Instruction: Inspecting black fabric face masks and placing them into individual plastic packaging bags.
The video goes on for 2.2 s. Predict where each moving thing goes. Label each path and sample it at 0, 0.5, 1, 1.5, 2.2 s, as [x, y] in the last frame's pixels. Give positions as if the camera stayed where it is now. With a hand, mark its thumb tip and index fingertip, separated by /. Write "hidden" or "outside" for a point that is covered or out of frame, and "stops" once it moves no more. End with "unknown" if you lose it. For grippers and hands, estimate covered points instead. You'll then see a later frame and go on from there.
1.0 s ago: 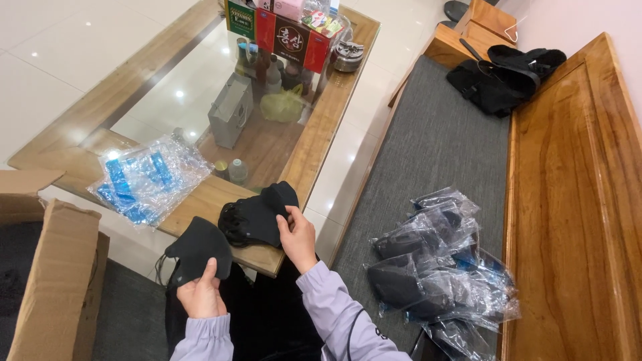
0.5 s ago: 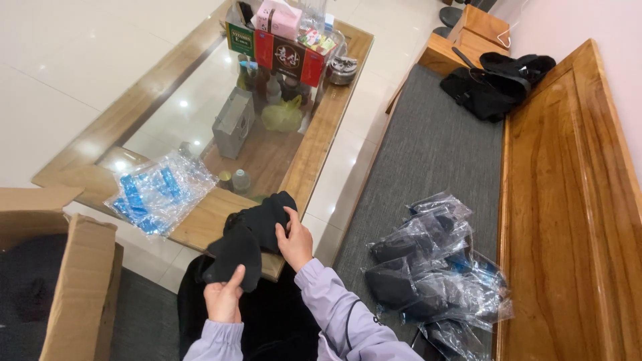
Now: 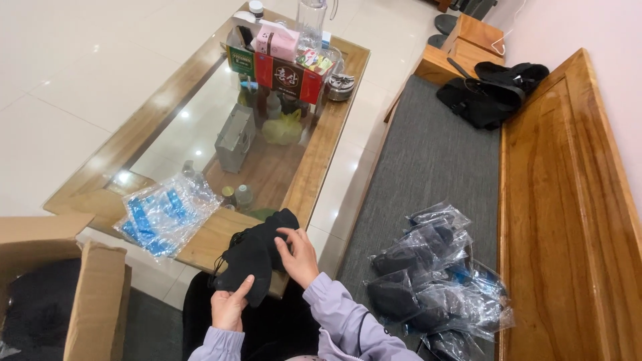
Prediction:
bunch of black face masks: [246, 270] [253, 273] [250, 275] [230, 277] [217, 268]
black face mask: hidden [259, 262] [256, 263] [250, 252] [269, 240]
left hand: [254, 277]/[248, 271] [264, 274]/[257, 264] [260, 276]/[256, 268] [237, 276]/[230, 290] [221, 275]/[201, 300]
right hand: [278, 238]/[278, 229] [263, 249]/[267, 241] [265, 255]/[265, 251] [265, 246]/[279, 250] [281, 238]/[288, 226]

